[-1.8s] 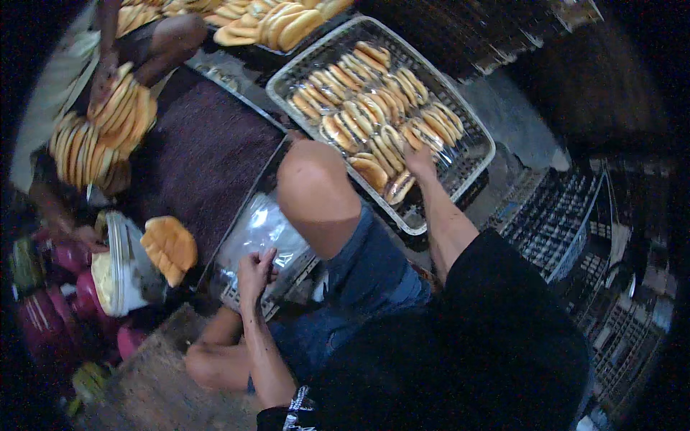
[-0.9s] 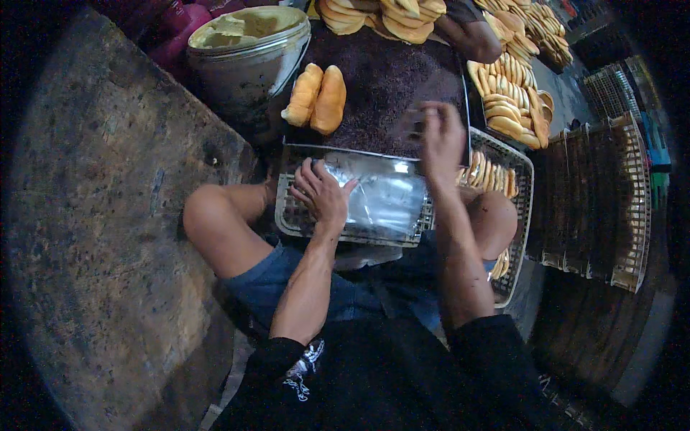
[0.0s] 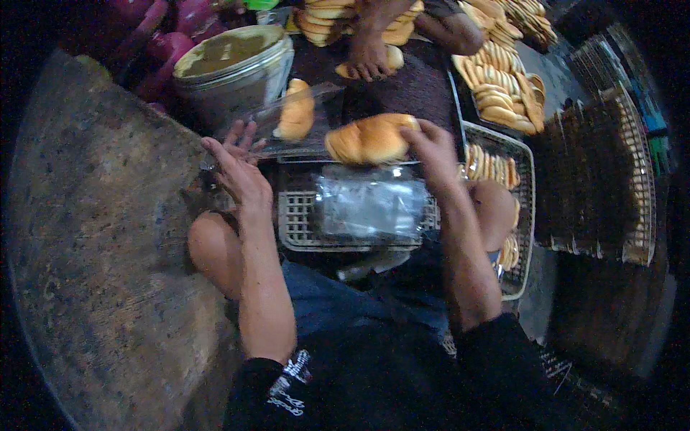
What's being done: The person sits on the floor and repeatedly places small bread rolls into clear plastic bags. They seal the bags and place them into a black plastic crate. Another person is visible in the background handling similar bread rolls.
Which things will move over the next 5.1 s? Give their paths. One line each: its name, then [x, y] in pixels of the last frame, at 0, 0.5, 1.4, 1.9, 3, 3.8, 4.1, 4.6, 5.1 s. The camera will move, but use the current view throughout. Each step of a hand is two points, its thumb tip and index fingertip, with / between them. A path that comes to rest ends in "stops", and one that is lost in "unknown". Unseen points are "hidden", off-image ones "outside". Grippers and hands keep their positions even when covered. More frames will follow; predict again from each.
filled bread roll: [372, 139] [418, 129] [479, 128] [523, 247] hidden hidden hidden hidden hidden
filled bread roll: hidden hidden hidden hidden [337, 113] [441, 125] [489, 151] [323, 104] [537, 242]
clear plastic bag: [282, 116] [366, 115] [468, 130] [521, 246] hidden hidden hidden hidden hidden
clear plastic bag: hidden hidden hidden [377, 197] [331, 113] [372, 116] [397, 126] [337, 101] [535, 244]
left hand: [200, 143]/[229, 125] [299, 132]/[329, 105] [465, 133]/[453, 113] [380, 215]/[354, 222] [260, 123]/[283, 122] [301, 124]/[315, 105] [313, 118]/[332, 91] [286, 119]/[297, 107] [383, 208]/[357, 215]
right hand: [405, 128]/[402, 122] [473, 132]/[468, 115] [488, 170]/[507, 121] [517, 235]/[533, 242] [380, 127]/[401, 115] [482, 124]/[468, 99] [517, 141]/[508, 115] [399, 123]/[411, 100] [533, 240]/[546, 251]

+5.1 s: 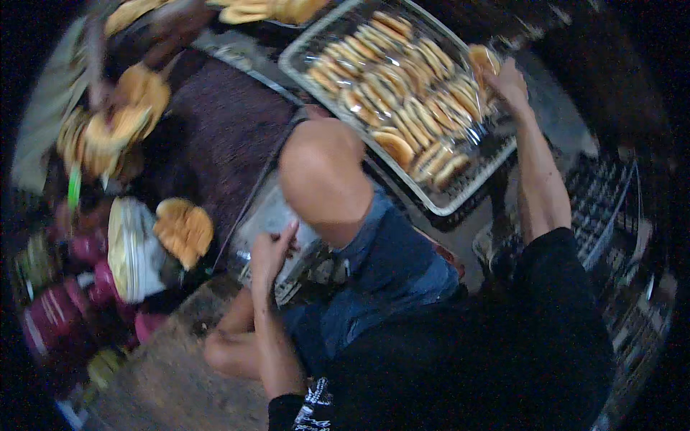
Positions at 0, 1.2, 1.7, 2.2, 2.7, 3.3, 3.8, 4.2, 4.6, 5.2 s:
filled bread roll: [484, 69] [475, 132] [475, 132] [475, 132] [475, 132] [475, 132] [475, 132] [475, 132] hidden hidden
filled bread roll: hidden [180, 243] [195, 200] [242, 174] [194, 224] [467, 32] [488, 138] [488, 138] hidden hidden
black plastic crate: [598, 210] [598, 210] [598, 210] [598, 210] [598, 210] [598, 210] [577, 229] [564, 206] [442, 78] [415, 74]
clear plastic bag: [484, 73] [475, 132] [475, 132] [475, 132] [475, 132] [475, 132] [475, 132] [475, 132] hidden hidden
clear plastic bag: [275, 228] [245, 186] [196, 264] [176, 216] [200, 194] [465, 32] [488, 138] [488, 138] hidden hidden
clear plastic bag: hidden hidden hidden hidden hidden hidden [277, 219] [289, 212] [240, 263] [217, 234]
left hand: [293, 222]/[289, 242] [189, 259]/[226, 233] [168, 327]/[175, 305] [154, 305]/[174, 279] [166, 286]/[164, 240] [220, 172]/[242, 147] [302, 230]/[286, 251] [293, 231]/[289, 250] [247, 293]/[260, 306] [241, 227]/[251, 245]
right hand: [480, 67]/[506, 63] [244, 217]/[251, 218] [216, 225]/[193, 189] [217, 131]/[210, 105] [161, 254]/[158, 227] [453, 67]/[480, 46] [591, 212]/[609, 222] [536, 239]/[557, 221] [427, 112]/[434, 89] [233, 212]/[226, 195]

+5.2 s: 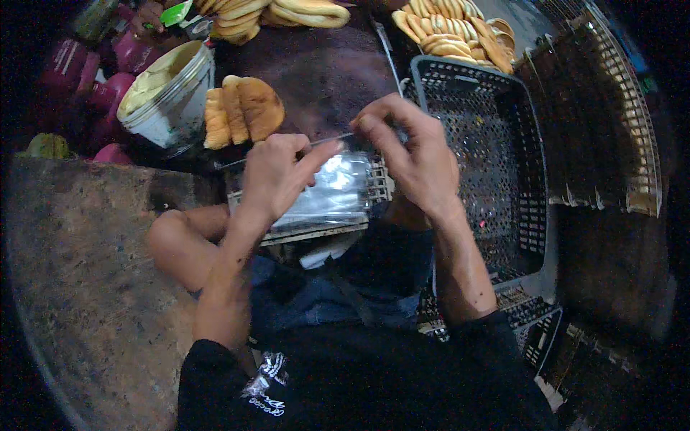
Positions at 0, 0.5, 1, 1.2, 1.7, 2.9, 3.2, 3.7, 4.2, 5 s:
filled bread roll: hidden [275, 51] [283, 96] [296, 92] [323, 125] [281, 109] [241, 102] [431, 78] [436, 86] hidden
clear plastic bag: [313, 135] [311, 117] [245, 127] [245, 126] [266, 116] [295, 96] [255, 98] [427, 84] [431, 90] hidden
left hand: [332, 149]/[308, 170] [233, 102]/[241, 111] [187, 168]/[214, 151] [176, 155]/[202, 136] [185, 145]/[224, 111] [255, 135]/[263, 118] [206, 123]/[238, 102] [377, 65]/[414, 75] [383, 65]/[412, 77] [335, 205]/[314, 204]
right hand: [366, 132]/[364, 118] [343, 108]/[331, 127] [292, 129]/[300, 92] [318, 109]/[321, 82] [344, 106]/[340, 76] [299, 96]/[350, 62] [294, 114]/[301, 95] [450, 117]/[464, 110] [475, 103]/[496, 87] [401, 108]/[401, 80]

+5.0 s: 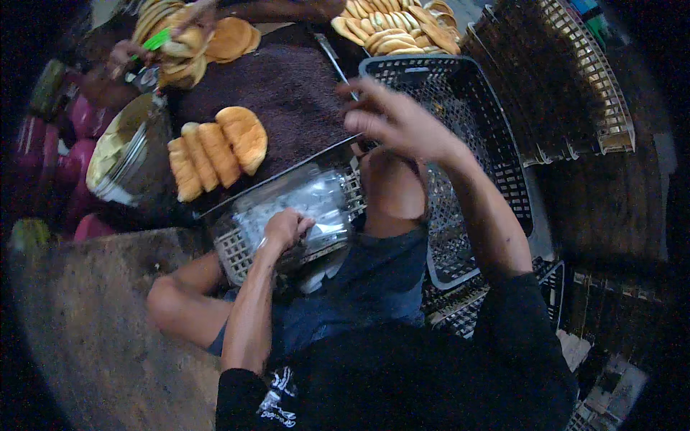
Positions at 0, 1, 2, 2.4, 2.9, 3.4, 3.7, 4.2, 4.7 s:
filled bread roll: [244, 138] [244, 138] [242, 140] [239, 131] [407, 93] [404, 107] stops
filled bread roll: hidden hidden hidden hidden [245, 136] [245, 136] [245, 136] [245, 136] [288, 120]
clear plastic bag: [296, 210] [248, 163] [218, 148] [243, 127] [407, 95] [404, 106] stops
clear plastic bag: hidden hidden hidden hidden [290, 215] [285, 215] [294, 183] [232, 173] [193, 168]
left hand: [318, 225]/[298, 229] [200, 162]/[204, 158] [167, 188]/[187, 156] [191, 166]/[215, 147] [332, 223]/[302, 231] [322, 217]/[309, 227] [243, 194]/[268, 186] [172, 180]/[188, 184] [137, 210]/[163, 188]
right hand: [360, 120]/[354, 92] [291, 159]/[291, 165] [295, 120]/[291, 85] [259, 151]/[243, 111] [407, 98]/[423, 83] [315, 216]/[321, 193] [344, 193]/[346, 183] [278, 162]/[285, 164] [313, 110]/[327, 83]

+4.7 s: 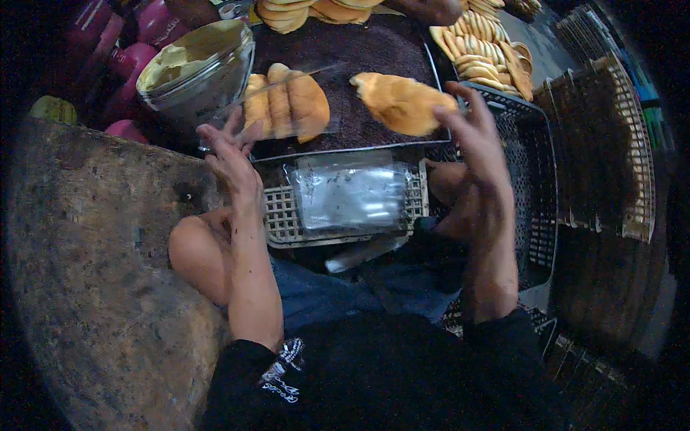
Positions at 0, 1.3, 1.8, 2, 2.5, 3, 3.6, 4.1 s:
filled bread roll: [403, 103] [363, 104] [496, 135] stops
filled bread roll: hidden hidden [340, 97] [340, 97] [340, 97] [340, 97] [444, 117] [321, 95]
clear plastic bag: [275, 108] [379, 102] [495, 135] stops
clear plastic bag: hidden hidden [347, 186] [344, 188] [392, 133] [315, 121] [315, 104] [322, 89]
left hand: [198, 127]/[229, 117] [340, 96]/[350, 90] [375, 205]/[345, 216] [369, 210]/[343, 221] [349, 156]/[387, 187] [258, 105]/[264, 114] [224, 117]/[253, 102] [301, 121]/[308, 105]
right hand: [433, 106]/[442, 86] [442, 140]/[470, 119] [490, 131]/[505, 125] [490, 100]/[500, 97] [433, 166]/[430, 165] [374, 129]/[381, 132] [483, 98]/[469, 82] [414, 131]/[425, 112]

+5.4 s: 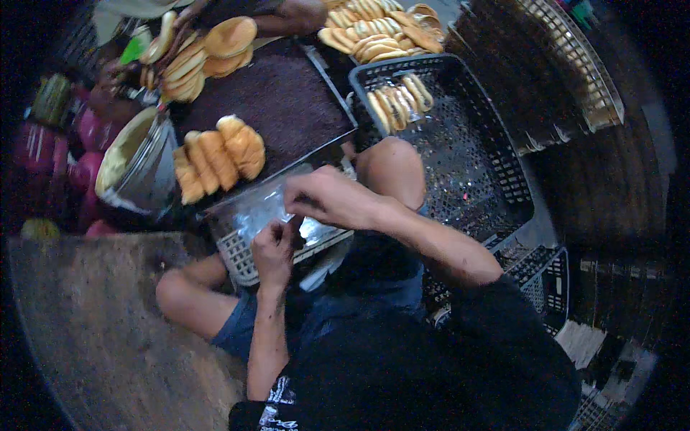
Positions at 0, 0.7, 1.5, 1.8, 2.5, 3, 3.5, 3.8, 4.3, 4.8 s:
filled bread roll: [244, 145] [234, 147] [318, 132] [278, 130] [414, 82] [424, 89] [432, 94] [432, 94] [432, 94] hidden
filled bread roll: hidden hidden hidden hidden [243, 145] [243, 145] [243, 145] [243, 145] [255, 123] [288, 128]
clear plastic bag: [275, 213] [196, 188] [213, 163] [254, 139] [413, 83] [424, 89] [432, 94] [432, 94] [432, 94] hidden
clear plastic bag: hidden hidden hidden hidden hidden [287, 212] [301, 207] [250, 179] [172, 152] [205, 159]
left hand: [290, 216]/[295, 235] [161, 205]/[171, 212] [150, 198]/[171, 185] [197, 179]/[205, 151] [361, 98]/[362, 104] [322, 224]/[307, 240] [243, 197]/[281, 186] [198, 183]/[211, 184] [148, 196]/[174, 185] [139, 205]/[155, 169]
right hand: [297, 211]/[297, 191] [252, 166]/[251, 134] [355, 110]/[337, 96] [315, 129]/[309, 105] [426, 105]/[435, 81] [388, 80]/[387, 79] [335, 201]/[334, 193] [293, 146]/[291, 161] [268, 128]/[272, 104] [308, 89]/[299, 80]

